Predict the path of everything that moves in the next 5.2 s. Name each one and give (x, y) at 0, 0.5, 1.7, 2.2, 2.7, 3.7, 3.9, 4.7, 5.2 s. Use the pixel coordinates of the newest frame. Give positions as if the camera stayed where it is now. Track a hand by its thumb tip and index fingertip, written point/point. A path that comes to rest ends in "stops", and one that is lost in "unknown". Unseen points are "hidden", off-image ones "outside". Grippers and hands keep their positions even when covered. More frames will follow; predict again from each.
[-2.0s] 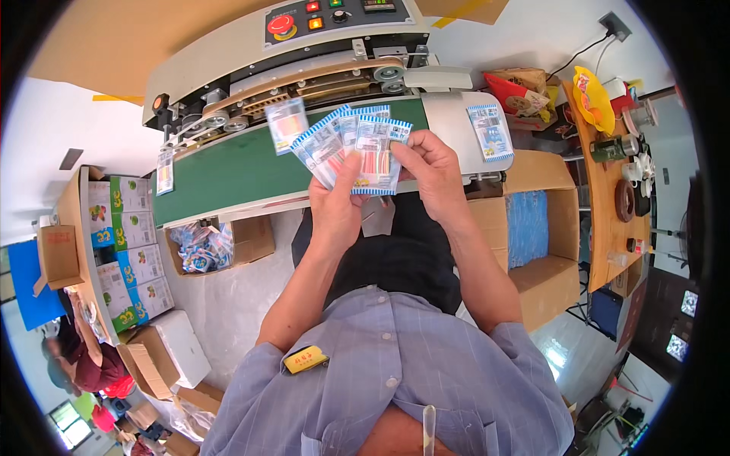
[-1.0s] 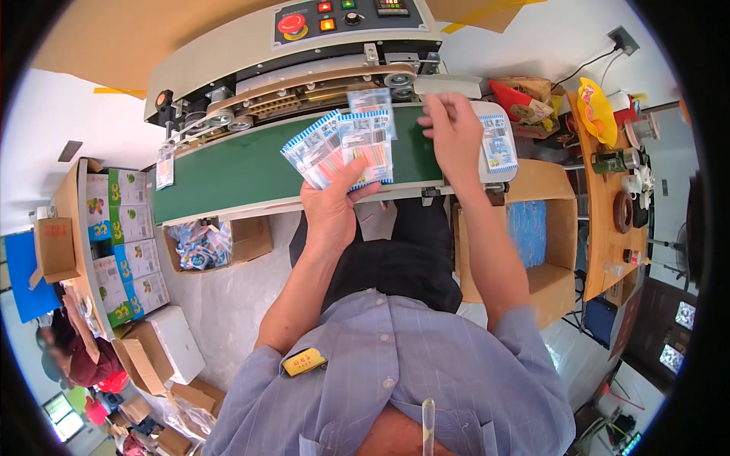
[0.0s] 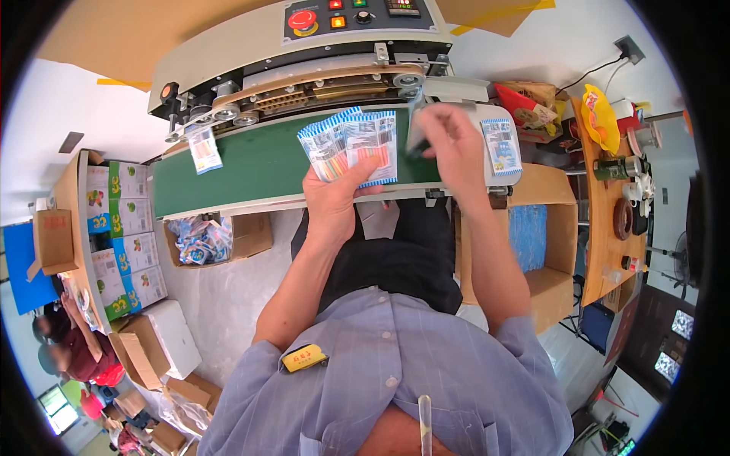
fanned bunch of blue-striped packets: (348, 146) (204, 224) (179, 269) (265, 248) (238, 230) (281, 198) (291, 190) (306, 162) (336, 156)
blue-striped candle packet: (416, 120) (295, 161) (184, 244) (273, 283) (256, 257) (434, 110) (420, 108) (278, 127) (278, 127)
blue-striped candle packet: hidden hidden hidden hidden hidden hidden hidden (351, 155) (445, 109)
left hand: (368, 159)/(358, 141) (214, 224)/(200, 212) (179, 270)/(180, 259) (272, 246)/(273, 241) (240, 229)/(244, 218) (286, 209)/(288, 188) (299, 203)/(298, 179) (337, 172)/(327, 151) (357, 167)/(353, 150)
right hand: (422, 119)/(421, 116) (381, 154)/(386, 151) (195, 221)/(193, 217) (296, 266)/(289, 267) (272, 280)/(268, 255) (438, 112)/(431, 106) (422, 109)/(415, 104) (370, 159)/(365, 153) (456, 113)/(448, 106)

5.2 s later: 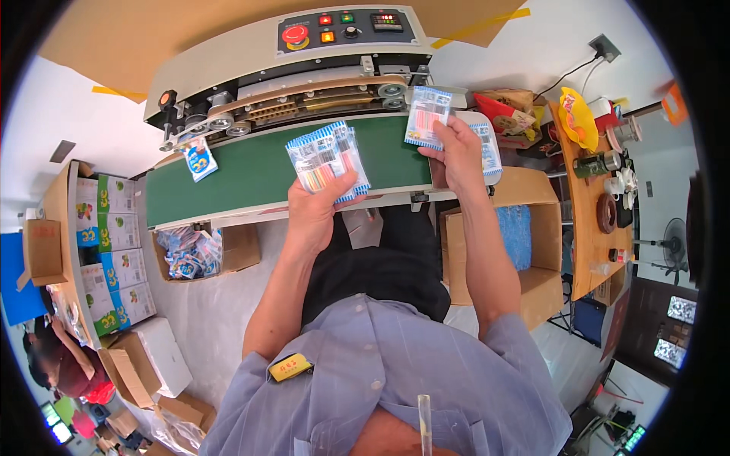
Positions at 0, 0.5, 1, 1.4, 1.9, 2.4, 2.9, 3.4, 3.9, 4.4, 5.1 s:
fanned bunch of blue-striped packets: (327, 163) (330, 154) (342, 156) (345, 155) (342, 147) (343, 140) (343, 138) (354, 138) (355, 143) (355, 138) hidden
blue-striped candle packet: (428, 117) (362, 122) (362, 122) (362, 122) (362, 122) hidden hidden hidden hidden hidden hidden
blue-striped candle packet: hidden hidden hidden (393, 143) (422, 129) (391, 120) (282, 136) (282, 136) (282, 136) hidden hidden
blue-striped candle packet: hidden hidden hidden hidden (366, 145) (369, 137) (423, 120) (338, 118) (338, 118) (338, 118) hidden
blue-striped candle packet: hidden hidden hidden hidden hidden hidden hidden (387, 139) (402, 117) (308, 130) (308, 130)
blue-striped candle packet: hidden hidden hidden hidden hidden hidden hidden hidden hidden (398, 141) (247, 153)
left hand: (347, 173)/(343, 157) (343, 161)/(341, 149) (353, 165)/(353, 152) (351, 165)/(346, 152) (348, 157)/(341, 144) (351, 148)/(343, 134) (358, 144)/(353, 134) (374, 145)/(369, 136) (358, 138)/(368, 137) (383, 144)/(378, 139) (382, 161)/(390, 156)
right hand: (438, 121)/(430, 116) (400, 120)/(399, 117) (389, 151)/(380, 154) (402, 147)/(398, 145) (428, 132)/(418, 130) (400, 115)/(395, 114) (429, 123)/(423, 125) (391, 140)/(381, 139) (412, 113)/(403, 118) (406, 142)/(400, 142) (417, 115)/(414, 117)

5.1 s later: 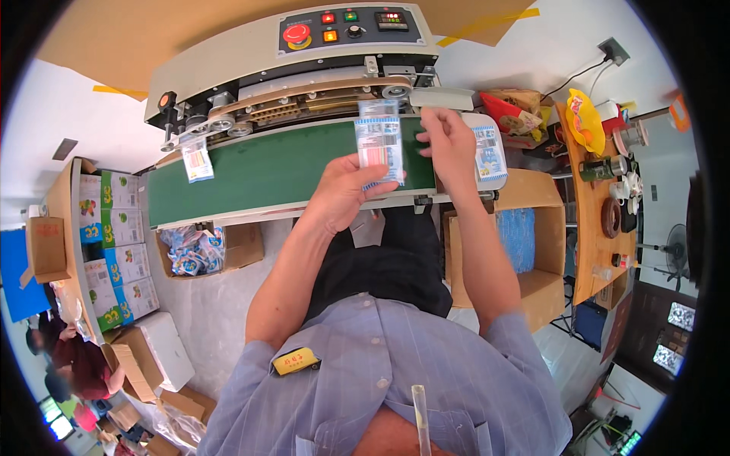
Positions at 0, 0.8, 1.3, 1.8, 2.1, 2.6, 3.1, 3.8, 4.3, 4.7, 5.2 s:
fanned bunch of blue-striped packets: hidden hidden hidden hidden hidden (489, 251) (514, 272) (380, 214) (349, 176) (326, 162) (315, 165)
blue-striped candle packet: (379, 150) (405, 124) (452, 164) (452, 164) (452, 164) hidden hidden hidden hidden hidden hidden
blue-striped candle packet: hidden hidden hidden hidden hidden hidden hidden (420, 228) (409, 183) (433, 151) (413, 119)
left hand: (383, 163)/(392, 158) (405, 213)/(414, 209) (407, 275)/(407, 269) (408, 277)/(409, 271) (407, 274)/(408, 270) (412, 274)/(412, 270) (488, 274)/(492, 222) (399, 238)/(393, 207) (371, 196)/(358, 170) (341, 179)/(325, 154) (329, 183)/(312, 159)
right hand: (421, 116)/(418, 118) (397, 118)/(392, 119) (536, 224)/(535, 222) (474, 247)/(492, 239) (464, 246)/(477, 233) (485, 246)/(492, 235) (515, 269)/(513, 245) (423, 246)/(429, 215) (426, 182)/(419, 174) (454, 151)/(444, 144) (426, 109)/(421, 110)

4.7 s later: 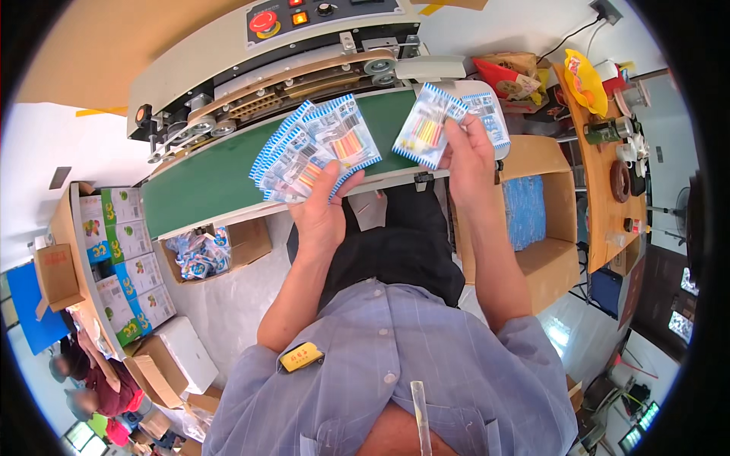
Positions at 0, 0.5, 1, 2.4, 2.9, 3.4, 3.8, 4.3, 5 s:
fanned bunch of blue-striped packets: (315, 149) (304, 155) (308, 150) (330, 145) (332, 149) (214, 213) (175, 253) (149, 280) (226, 211)
blue-striped candle packet: (428, 125) (404, 94) (316, 103) (316, 103) hidden hidden hidden hidden hidden
blue-striped candle packet: (346, 135) (336, 141) (354, 137) (255, 133) (255, 133) (255, 133) hidden hidden hidden
blue-striped candle packet: hidden hidden hidden (432, 98) (390, 103) (301, 142) (232, 163) (144, 204) (433, 99)
left hand: (332, 166)/(313, 141) (320, 171)/(301, 148) (339, 166)/(321, 142) (361, 165)/(349, 141) (351, 165)/(345, 146) (230, 219)/(218, 202) (185, 253)/(176, 240) (153, 278)/(146, 268) (242, 220)/(225, 200)
right hand: (450, 122)/(439, 116) (415, 82)/(411, 83) (378, 132)/(372, 125) (444, 100)/(438, 100) (408, 97)/(406, 93) (359, 134)/(374, 133) (231, 167)/(252, 158) (154, 207)/(161, 194) (437, 104)/(429, 103)

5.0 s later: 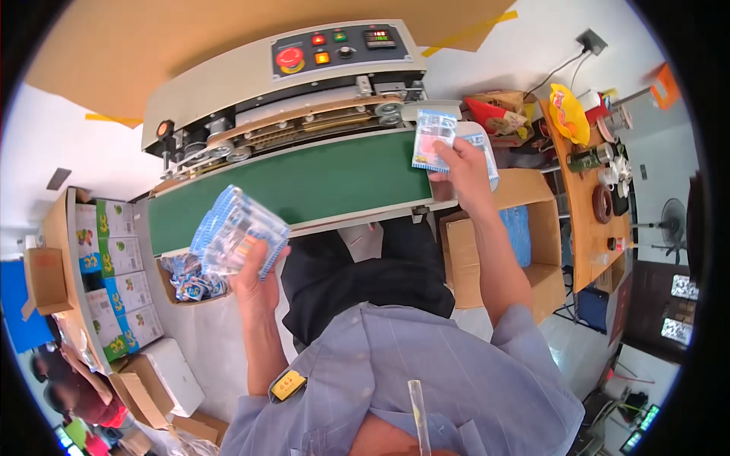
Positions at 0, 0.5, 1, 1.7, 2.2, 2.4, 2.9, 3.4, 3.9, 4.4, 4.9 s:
fanned bunch of blue-striped packets: (240, 234) (300, 207) (335, 203) (351, 173) (338, 173) (340, 169) (352, 168) (346, 165) (340, 153) (348, 165) (350, 154)
blue-striped candle packet: (433, 140) (385, 139) (297, 156) (297, 156) (297, 156) hidden hidden hidden hidden hidden hidden
blue-striped candle packet: hidden hidden hidden (437, 147) (393, 135) (368, 137) (368, 137) (368, 137) (368, 137) hidden hidden
blue-striped candle packet: hidden hidden hidden hidden hidden hidden (396, 156) (418, 135) (343, 146) (258, 166) (258, 166)
blue-striped candle packet: hidden hidden hidden hidden hidden hidden hidden (367, 165) (382, 157) (418, 135) (349, 145)
blue-striped candle packet: hidden hidden hidden hidden hidden hidden hidden hidden hidden (381, 164) (396, 157)
left hand: (256, 244)/(238, 223) (318, 222)/(309, 198) (357, 219)/(350, 194) (371, 185)/(363, 168) (355, 183)/(350, 165) (359, 180)/(351, 161) (372, 177)/(365, 163) (364, 175)/(356, 158) (374, 166)/(365, 151) (366, 169)/(362, 160) (385, 162)/(378, 154)
right hand: (436, 144)/(429, 143) (389, 136)/(384, 140) (381, 184)/(369, 184) (433, 150)/(424, 150) (390, 133)/(386, 139) (397, 134)/(398, 136) (411, 156)/(399, 160) (419, 133)/(411, 136) (398, 151)/(385, 156) (417, 133)/(409, 133) (401, 143)/(396, 140)

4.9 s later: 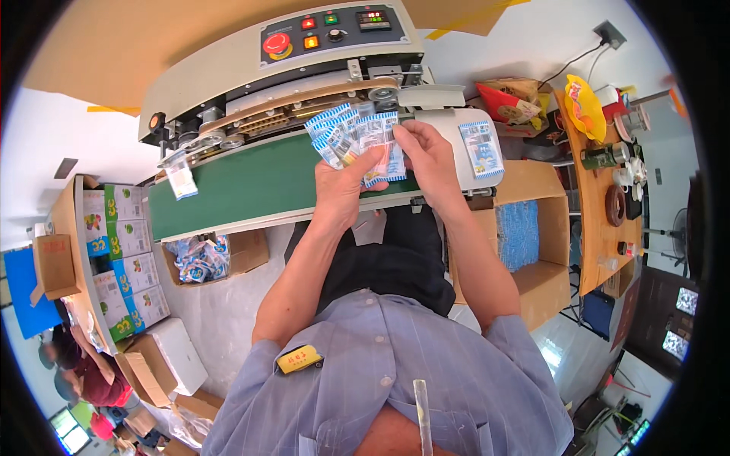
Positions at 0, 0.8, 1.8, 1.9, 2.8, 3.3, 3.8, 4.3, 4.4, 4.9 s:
fanned bunch of blue-striped packets: (344, 141) (342, 159) (347, 146) (347, 145) hidden hidden hidden hidden hidden hidden
blue-striped candle packet: (343, 132) (218, 164) hidden hidden hidden hidden hidden hidden hidden hidden
blue-striped candle packet: (381, 147) (409, 122) (232, 159) (232, 159) hidden hidden hidden hidden hidden hidden
blue-striped candle packet: hidden hidden (422, 127) (418, 124) (269, 148) (269, 148) (269, 148) hidden hidden hidden
blue-striped candle packet: hidden hidden hidden hidden (405, 122) (248, 170) (248, 170) (248, 170) (248, 170) hidden
blue-striped candle packet: hidden hidden hidden hidden (360, 140) (412, 129) (381, 142) stops
left hand: (379, 150)/(374, 141) (356, 166)/(364, 155) (367, 156)/(372, 148) (365, 155)/(370, 147) (374, 154)/(382, 157) (403, 174)/(408, 178) (391, 209)/(399, 212) (418, 257)/(418, 258) (419, 269)/(417, 268) (420, 267)/(417, 266)
right hand: (399, 130)/(396, 126) (416, 120)/(409, 120) (438, 125)/(430, 127) (433, 121)/(425, 124) (408, 117)/(400, 121) (417, 134)/(409, 136) (393, 123)/(392, 124) (539, 237)/(537, 239) (513, 255)/(517, 255) (479, 255)/(498, 255)

